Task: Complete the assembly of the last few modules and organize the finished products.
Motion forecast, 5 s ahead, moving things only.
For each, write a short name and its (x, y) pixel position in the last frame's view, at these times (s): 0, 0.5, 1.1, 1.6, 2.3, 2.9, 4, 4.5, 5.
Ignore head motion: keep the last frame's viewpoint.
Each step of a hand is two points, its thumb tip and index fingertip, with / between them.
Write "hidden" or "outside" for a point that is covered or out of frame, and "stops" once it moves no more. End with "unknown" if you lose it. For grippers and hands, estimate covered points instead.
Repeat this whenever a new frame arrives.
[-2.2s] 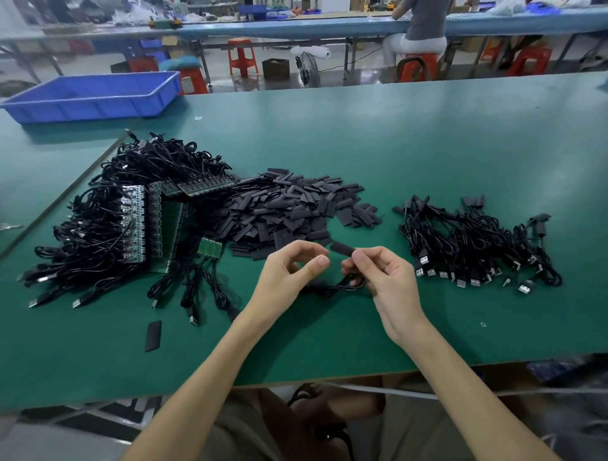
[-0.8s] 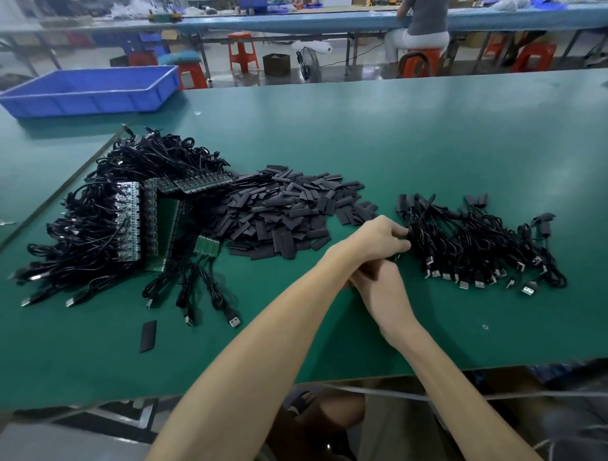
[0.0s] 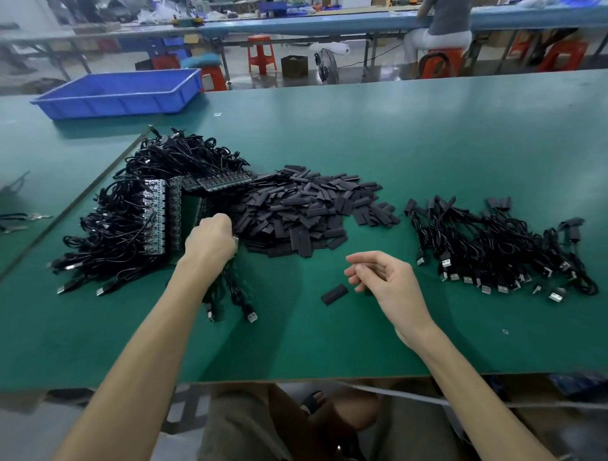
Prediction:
black USB cable with small green board: (237, 293) (301, 317) (311, 315) (316, 306) (302, 300) (282, 311) (280, 323) (278, 324) (265, 322)
black USB cable with small green board: (213, 295) (293, 320) (300, 321) (243, 309) (214, 292) stops
black USB cable with green board strip: (238, 292) (295, 311) (304, 311) (245, 300) (202, 283) stops
flat black sleeve: (334, 295) (334, 295) (334, 295) (334, 295) (334, 295) (351, 279) (353, 262) (351, 265) (346, 268)
left hand: (227, 243)/(222, 241) (337, 269)/(338, 264) (343, 271)/(341, 264) (264, 251)/(267, 242) (318, 243)/(325, 256) (328, 257)/(333, 269) (332, 262)/(338, 264) (331, 264)/(337, 265) (327, 268)/(331, 267)
right hand: (359, 268)/(349, 262) (345, 270)/(347, 262) (348, 272)/(357, 273) (355, 266)/(359, 264) (334, 285)/(337, 267) (345, 269)/(353, 273) (355, 262)/(351, 262) (349, 269)/(350, 258) (346, 271)/(345, 264)

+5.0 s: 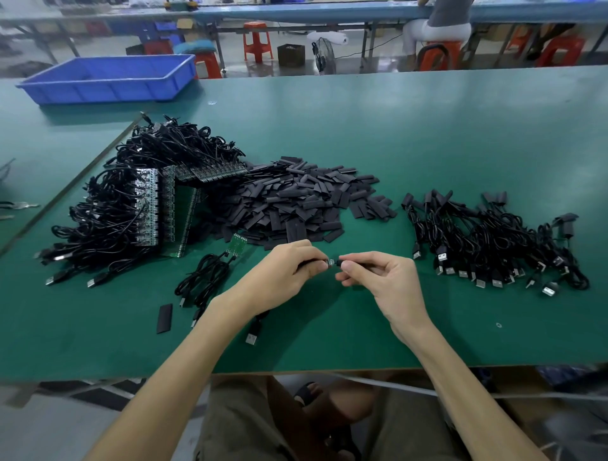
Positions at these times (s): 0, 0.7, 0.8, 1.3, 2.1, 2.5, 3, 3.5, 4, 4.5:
black USB cable with small green board: (261, 316) (309, 266) (310, 267) (313, 265) (311, 265) (307, 268) (296, 265) (297, 264) (297, 270) (298, 272)
left hand: (324, 262)/(328, 260) (303, 262)/(323, 264) (302, 263)/(322, 265) (320, 264)/(326, 264) (320, 266)/(327, 267) (329, 271)/(329, 266) (323, 267)/(325, 265) (322, 263)/(324, 266) (321, 271)/(323, 275) (326, 273)/(327, 277)
right hand: (343, 265)/(342, 258) (338, 274)/(337, 262) (338, 275)/(336, 263) (336, 276)/(337, 261) (334, 280)/(335, 264) (337, 277)/(335, 265) (339, 274)/(339, 263) (338, 271)/(334, 263) (335, 275)/(330, 269) (338, 275)/(333, 271)

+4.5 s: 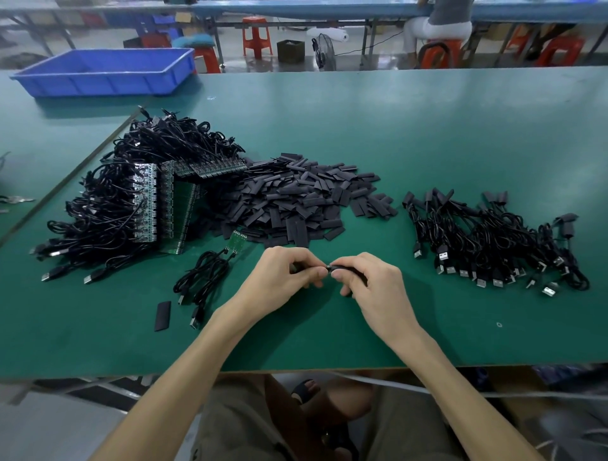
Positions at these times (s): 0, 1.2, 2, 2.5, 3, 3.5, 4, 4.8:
left hand: (324, 269)/(326, 274) (322, 272)/(322, 275) (321, 267)/(317, 270) (319, 270)/(316, 273) (318, 270)/(316, 276) (319, 272)/(318, 277) (329, 276)/(330, 286) (316, 267)/(318, 268)
right hand: (337, 272)/(332, 268) (337, 276)/(340, 266) (330, 275)/(334, 257) stops

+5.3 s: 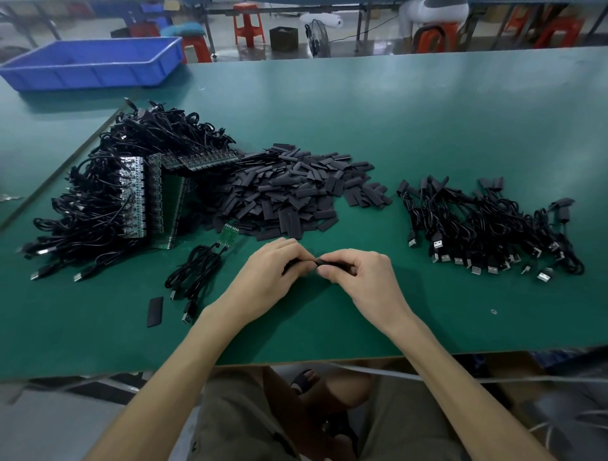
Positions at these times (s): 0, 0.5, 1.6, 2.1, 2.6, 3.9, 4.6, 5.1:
black USB cable with small green board: (290, 265) (286, 262) (284, 259) (291, 284) (382, 206) (434, 212) (429, 214) (429, 214)
flat black sleeve: (332, 264) (332, 257) (322, 261) (342, 243) (383, 148) (419, 183) (414, 184) (414, 184)
left hand: (310, 263)/(313, 266) (308, 261)/(311, 262) (312, 263)/(305, 266) (316, 257)/(314, 249) (376, 186)/(378, 191) (421, 218)/(425, 217) (294, 225)/(280, 209) (316, 224)/(313, 219)
right hand: (319, 270)/(317, 259) (323, 264)/(324, 252) (333, 256)/(323, 257) (356, 238)/(346, 240) (359, 239)/(349, 236) (352, 260)/(345, 268) (345, 247)/(333, 244) (339, 247)/(333, 239)

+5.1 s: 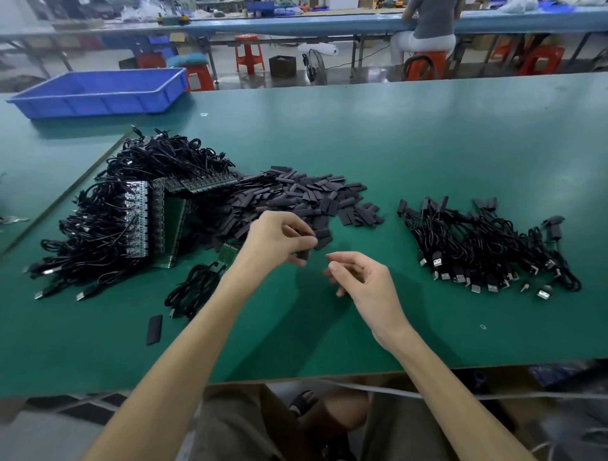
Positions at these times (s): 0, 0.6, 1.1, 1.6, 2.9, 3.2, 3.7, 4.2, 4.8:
black USB cable with small green board: (199, 293) (203, 304) (272, 303) (295, 319) (294, 316) (281, 312) (253, 314) (296, 267) (293, 271)
black USB cable with green board strip: (185, 286) (209, 290) (263, 298) (282, 312) (203, 266) stops
flat black sleeve: (303, 252) (350, 261) (343, 261) (346, 271) (351, 259) (340, 259) (338, 268) (333, 273) (331, 277)
left hand: (312, 243)/(309, 239) (239, 236)/(225, 239) (294, 256)/(292, 253) (316, 270)/(317, 270) (341, 279)/(342, 261) (309, 256)/(321, 252) (306, 258)/(319, 249) (299, 270)/(316, 263) (303, 276)/(316, 265)
right hand: (334, 265)/(328, 258) (339, 269)/(337, 267) (328, 262)/(329, 269) (325, 270)/(335, 280) (345, 257)/(338, 266) (346, 261)/(330, 255) (336, 273)/(329, 256) (331, 281)/(322, 259) (327, 286)/(319, 260)

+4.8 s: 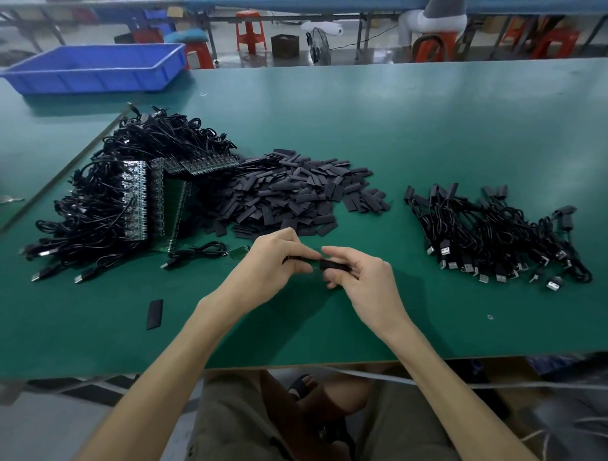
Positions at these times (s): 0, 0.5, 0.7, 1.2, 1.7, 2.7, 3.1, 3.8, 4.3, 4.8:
left hand: (305, 264)/(319, 253) (310, 273)/(314, 257) (307, 262)/(314, 258) (310, 263)/(317, 267) (317, 270)/(319, 277) (316, 269)/(308, 266) (312, 267)/(307, 266) (310, 270)/(304, 264) (316, 263)/(310, 258) (311, 258)/(303, 258)
right hand: (330, 275)/(323, 247) (325, 268)/(328, 263) (330, 260)/(330, 268) (324, 269)/(324, 257) (323, 276)/(321, 263) (320, 271)/(329, 261) (317, 274)/(317, 268) (316, 279)/(314, 271) (318, 273)/(315, 265) (339, 253)/(329, 253)

